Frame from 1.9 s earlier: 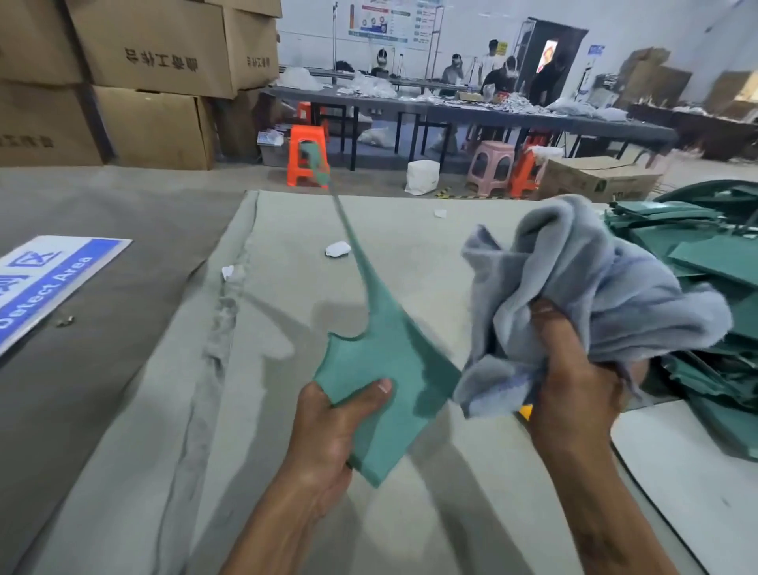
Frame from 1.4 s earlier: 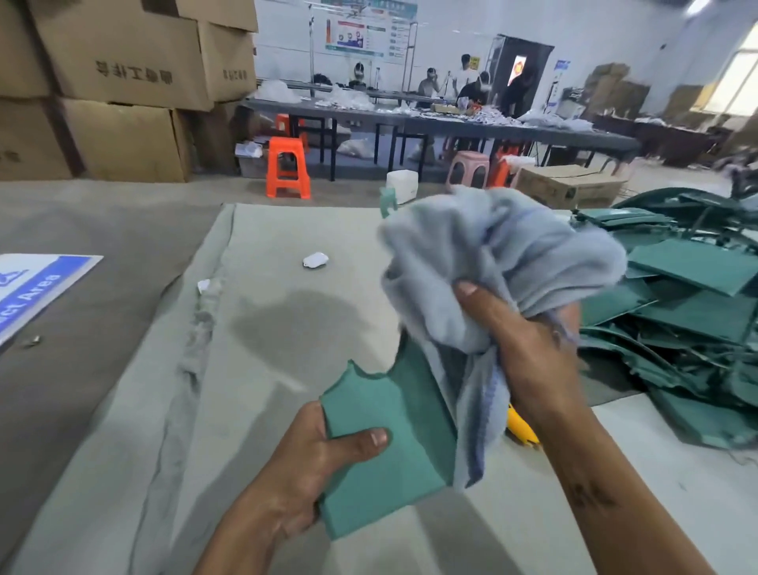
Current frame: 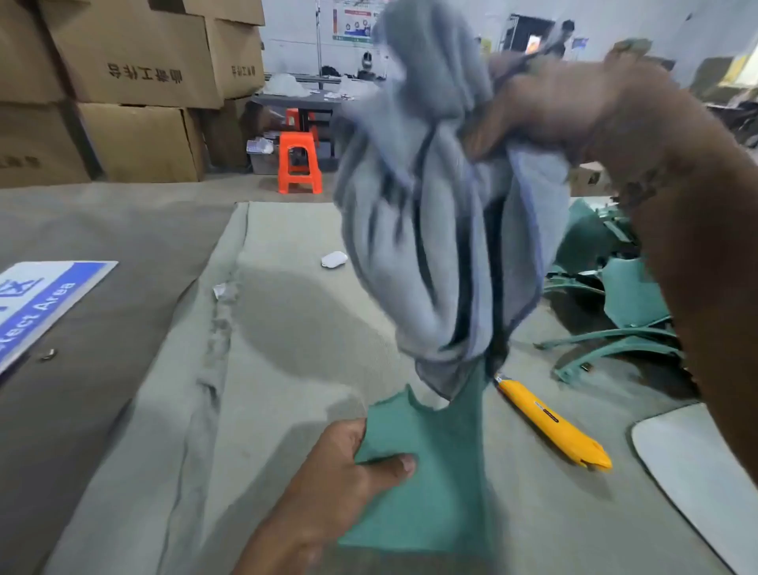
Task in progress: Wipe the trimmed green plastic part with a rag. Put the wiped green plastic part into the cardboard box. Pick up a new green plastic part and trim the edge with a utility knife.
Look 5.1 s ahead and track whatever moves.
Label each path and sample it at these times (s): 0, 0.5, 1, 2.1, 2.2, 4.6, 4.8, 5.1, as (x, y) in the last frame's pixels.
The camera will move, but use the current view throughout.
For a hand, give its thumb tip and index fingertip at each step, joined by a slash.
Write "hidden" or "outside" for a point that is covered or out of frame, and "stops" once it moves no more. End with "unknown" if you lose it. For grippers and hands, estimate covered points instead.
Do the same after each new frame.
grey-blue rag: hidden hidden (514, 184) (401, 263) (404, 255) hidden hidden (378, 297)
green plastic part with curved arm: (429, 468) (424, 455) (358, 404) (332, 382) (330, 381) hidden hidden hidden
left hand: (419, 461)/(425, 436) (408, 450)/(415, 424) (344, 408)/(344, 402) (316, 394)/(317, 384) (314, 392)/(316, 381) unknown

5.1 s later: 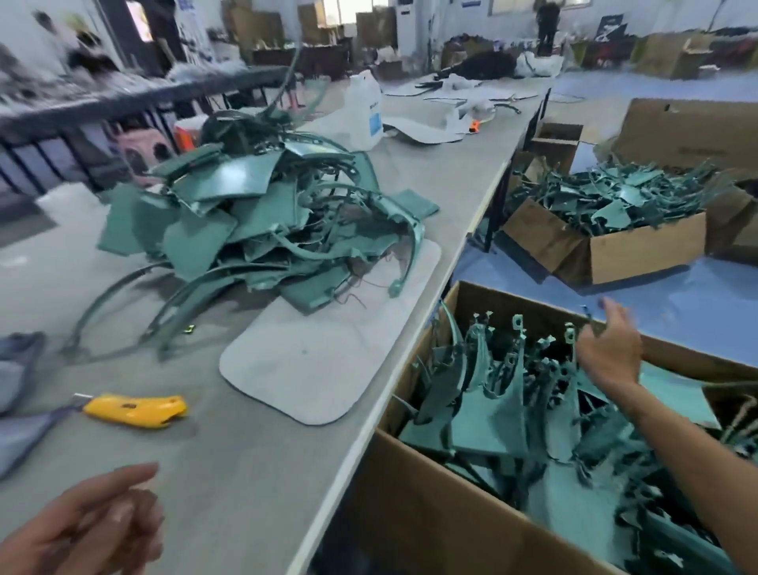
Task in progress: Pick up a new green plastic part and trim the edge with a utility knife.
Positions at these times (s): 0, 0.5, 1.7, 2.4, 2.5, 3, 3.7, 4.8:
yellow utility knife: (133, 409) (133, 409) (133, 409) (110, 401) (111, 396) outside outside outside
right hand: (589, 329)/(599, 305) (278, 248)/(299, 219) outside (114, 416)/(143, 399) (126, 396)/(149, 394) outside outside outside

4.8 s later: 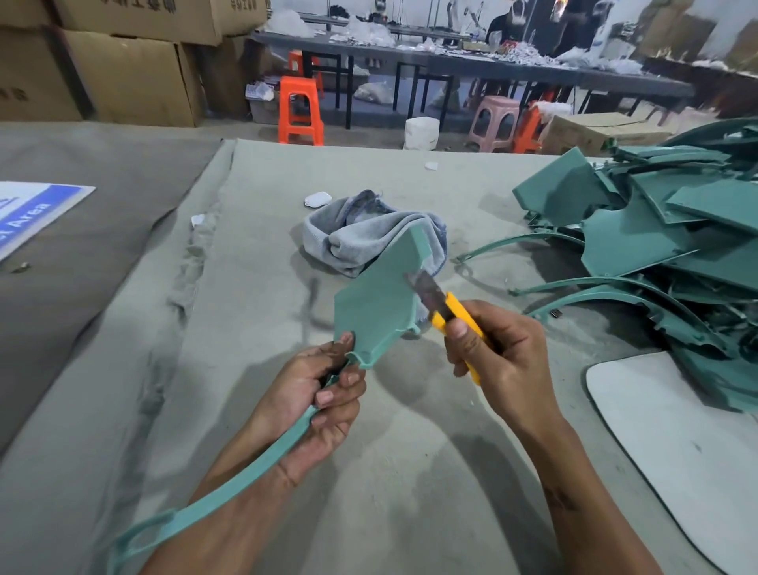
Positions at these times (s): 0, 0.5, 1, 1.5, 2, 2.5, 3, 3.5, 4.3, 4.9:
green plastic part with curved arm: (379, 302) (386, 305) (415, 320) (430, 332) (401, 314) (326, 290) (328, 285) (328, 276) (289, 267) (274, 270)
yellow utility knife: (456, 320) (470, 324) (479, 327) (494, 321) (503, 318) (426, 327) (428, 328) (459, 322) (397, 328) (389, 334)
left hand: (353, 347)/(358, 347) (358, 354)/(364, 354) (391, 383)/(383, 380) (403, 390)/(390, 391) (366, 337)/(377, 341) (315, 332)/(319, 339) (318, 331)/(319, 340) (315, 326)/(316, 320) (287, 319)/(286, 297) (273, 322)/(278, 308)
right hand: (453, 314)/(439, 320) (473, 317)/(456, 308) (487, 307)/(450, 314) (495, 289)/(474, 301) (512, 282)/(476, 296) (424, 327)/(412, 338) (429, 327)/(420, 331) (455, 319)/(442, 318) (400, 333)/(394, 350) (386, 339)/(387, 349)

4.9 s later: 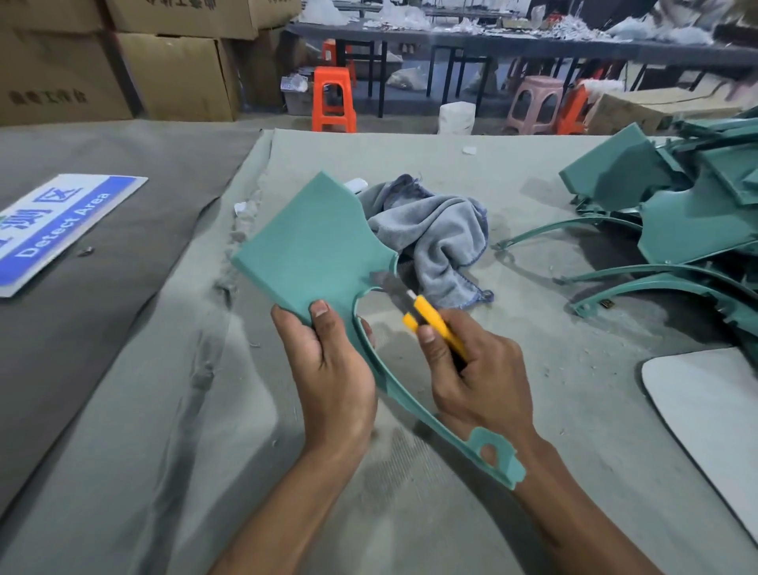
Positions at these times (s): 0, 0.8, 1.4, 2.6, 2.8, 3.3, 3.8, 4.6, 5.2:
green plastic part with curved arm: (317, 251) (346, 263) (346, 263) (566, 272) (458, 256) (417, 315) (427, 314) (498, 284) (410, 268)
yellow utility knife: (430, 318) (435, 331) (476, 303) (573, 332) (499, 337) (557, 311) (512, 318) (549, 320) (444, 349)
left hand: (316, 302)/(321, 290) (333, 306)/(346, 300) (331, 306)/(346, 297) (400, 358)/(422, 308) (439, 328)/(450, 323) (380, 332)/(395, 339) (414, 329)/(419, 320) (404, 347)/(411, 317) (401, 314)/(403, 318)
right hand: (428, 322)/(427, 333) (434, 334)/(430, 333) (467, 307)/(464, 312) (537, 292)/(545, 299) (442, 312)/(449, 322) (532, 266)/(505, 291) (462, 303)/(467, 320) (484, 310)/(482, 337) (434, 341)/(448, 352)

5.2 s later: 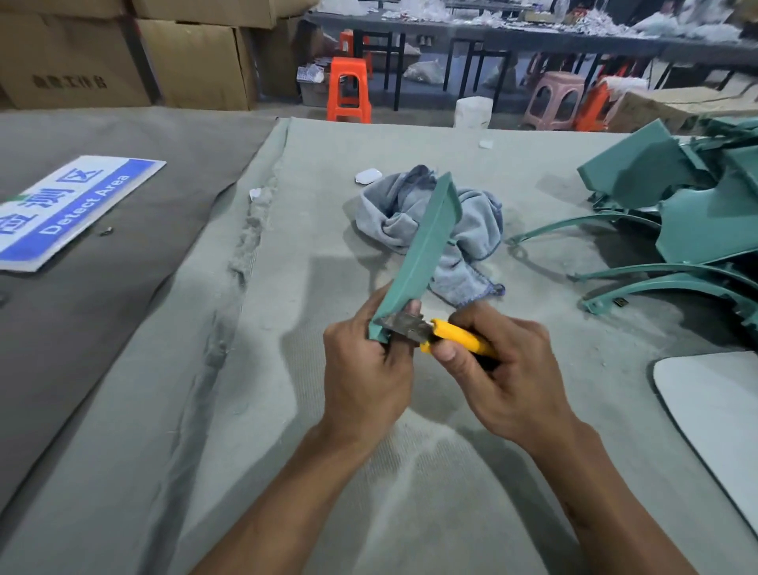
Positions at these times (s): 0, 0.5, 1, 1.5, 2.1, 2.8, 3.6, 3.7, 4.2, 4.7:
green plastic part with curved arm: (422, 255) (422, 253) (436, 286) (431, 298) (479, 314) (441, 293) (440, 273) (426, 270) (430, 276) (434, 281)
yellow utility knife: (452, 336) (466, 315) (514, 299) (475, 312) (548, 324) (510, 316) (458, 333) (465, 314) (495, 294) (495, 303)
left hand: (411, 300)/(412, 304) (414, 301)/(421, 297) (425, 311)/(428, 307) (419, 314)/(425, 315) (421, 324)/(445, 302) (412, 333)/(429, 308) (399, 333)/(421, 270) (394, 327)/(413, 270) (386, 337)/(414, 282) (377, 334)/(409, 290)
right hand: (444, 326)/(456, 340) (464, 307)/(468, 340) (517, 287)/(501, 315) (488, 304)/(475, 313) (618, 264)/(524, 309) (482, 296)/(458, 334) (467, 317)/(467, 354) (471, 302)/(472, 342) (504, 290)/(495, 310) (508, 293)/(495, 312)

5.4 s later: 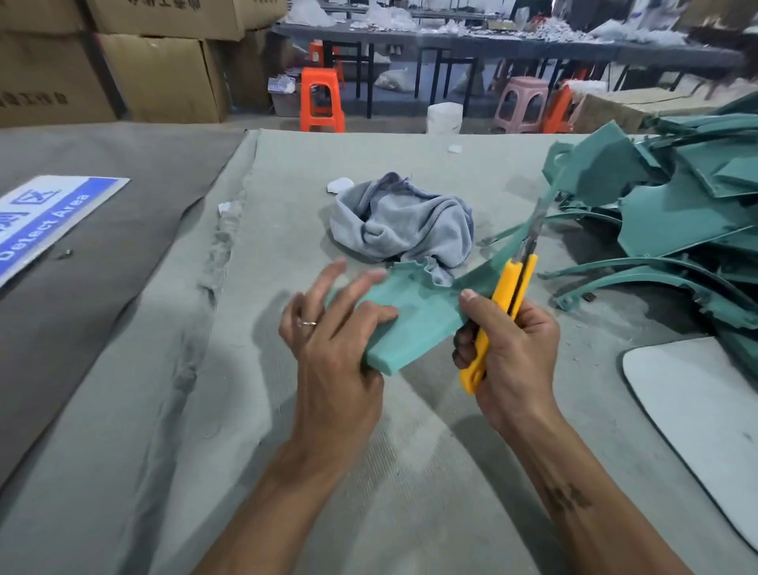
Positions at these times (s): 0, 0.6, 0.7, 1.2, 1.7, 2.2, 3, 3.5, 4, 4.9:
green plastic part with curved arm: (415, 311) (388, 296) (386, 288) (396, 295) (364, 304) (359, 314) (294, 297) (239, 295) (232, 299) (233, 303)
yellow utility knife: (505, 302) (482, 297) (475, 300) (517, 276) (526, 282) (545, 274) (469, 320) (408, 326) (445, 307) (531, 288)
left hand: (367, 335)/(390, 314) (394, 329)/(391, 279) (366, 324)/(371, 273) (349, 332)/(380, 294) (347, 305)/(338, 319) (347, 308)/(325, 309) (358, 282)/(221, 250) (283, 269)/(195, 279) (276, 274)/(201, 286) (261, 287)/(221, 292)
right hand: (460, 295)/(470, 324) (444, 289)/(441, 316) (445, 298)/(457, 329) (523, 271)/(508, 298) (529, 273)/(523, 302) (546, 260)/(523, 304) (417, 312)/(431, 330) (405, 326)/(426, 353) (443, 303)/(452, 327) (536, 281)/(526, 308)

